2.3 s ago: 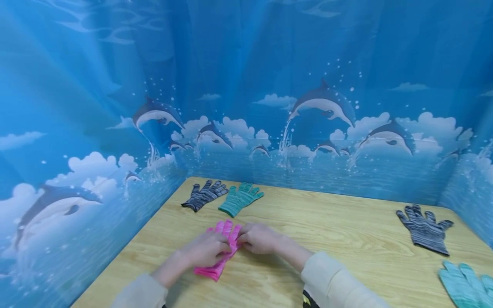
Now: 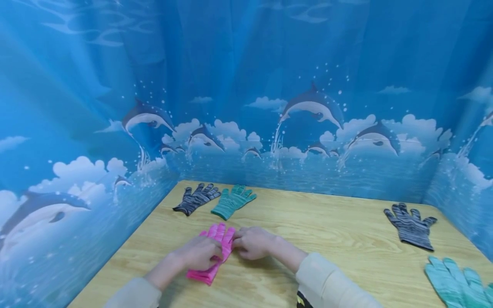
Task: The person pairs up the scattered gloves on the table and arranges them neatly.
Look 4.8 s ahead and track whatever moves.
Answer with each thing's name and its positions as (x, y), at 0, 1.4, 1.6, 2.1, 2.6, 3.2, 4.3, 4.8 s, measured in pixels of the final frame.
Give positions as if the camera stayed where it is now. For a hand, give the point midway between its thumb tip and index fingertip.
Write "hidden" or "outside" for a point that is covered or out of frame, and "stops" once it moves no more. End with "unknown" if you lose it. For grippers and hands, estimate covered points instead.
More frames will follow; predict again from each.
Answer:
black and gray striped knit glove: (196, 198) (196, 198) (196, 198) (193, 203) (188, 207) (191, 203) (232, 194) (249, 197)
left hand: (218, 263) (188, 215) (187, 214) (179, 221) (176, 226) (180, 203) (220, 187) (240, 191)
right hand: (233, 250) (234, 253) (231, 252) (230, 252) (230, 252) (229, 251) (305, 234) (393, 255)

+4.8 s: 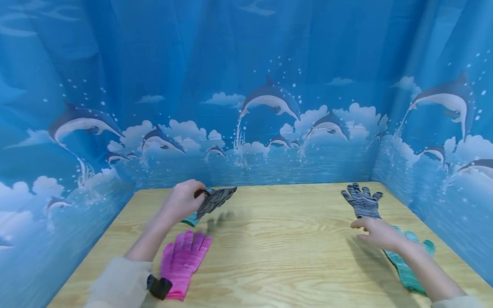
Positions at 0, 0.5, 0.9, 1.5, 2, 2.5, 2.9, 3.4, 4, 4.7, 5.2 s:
black and gray striped knit glove: (215, 199) (236, 209) (256, 227) (271, 246) (259, 246) (251, 250) (248, 253) (250, 253) (246, 261) stops
black and gray striped knit glove: (364, 203) (364, 203) (364, 203) (363, 200) (362, 202) (362, 204) (361, 206) (349, 210) (324, 209) (274, 208) (244, 224)
left hand: (205, 194) (226, 205) (241, 223) (249, 249) (248, 259) (249, 270) (252, 281) (252, 285) (252, 282) (241, 285) (240, 288)
right hand: (353, 233) (386, 244) (377, 225) (370, 220) (363, 220) (358, 221) (358, 222) (351, 219) (331, 205) (284, 202) (256, 220)

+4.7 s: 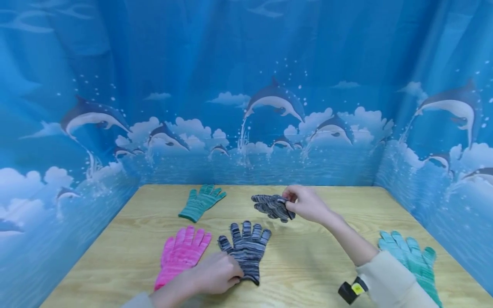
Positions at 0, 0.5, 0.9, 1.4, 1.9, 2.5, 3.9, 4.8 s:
black and gray striped knit glove: (274, 207) (244, 222) (244, 232) (246, 237) (247, 240) (246, 242) (247, 247) (247, 247)
left hand: (239, 282) (238, 285) (239, 285) (239, 286) (232, 289) (228, 292) (232, 283) (240, 283)
right hand: (285, 202) (256, 218) (248, 244) (246, 256) (241, 265) (242, 271) (250, 282) (262, 238)

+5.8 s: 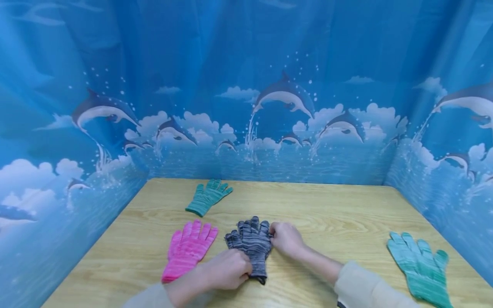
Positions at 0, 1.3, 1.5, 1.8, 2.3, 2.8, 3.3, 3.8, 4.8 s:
right hand: (271, 237) (275, 225) (273, 228) (274, 226) (271, 231) (269, 235) (261, 221) stops

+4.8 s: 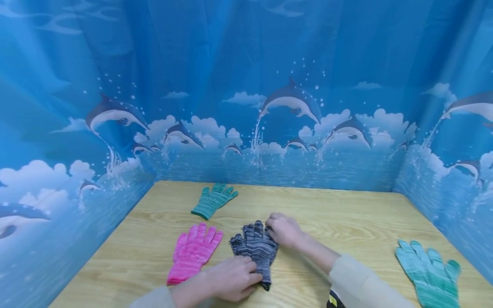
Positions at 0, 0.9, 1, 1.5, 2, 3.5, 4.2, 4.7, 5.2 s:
right hand: (266, 229) (265, 244) (265, 242) (256, 224) (257, 226) (257, 233) (248, 227) stops

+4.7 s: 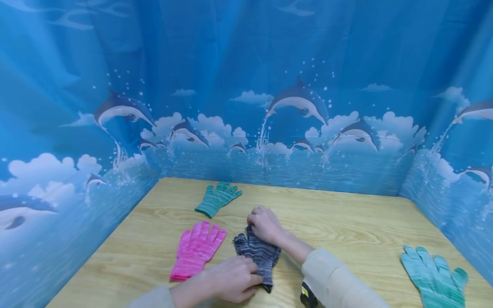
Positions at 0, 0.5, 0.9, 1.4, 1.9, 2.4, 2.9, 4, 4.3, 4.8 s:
right hand: (250, 225) (248, 226) (248, 235) (249, 237) (258, 236) (256, 232) (240, 236) (233, 238) (233, 237) (237, 250)

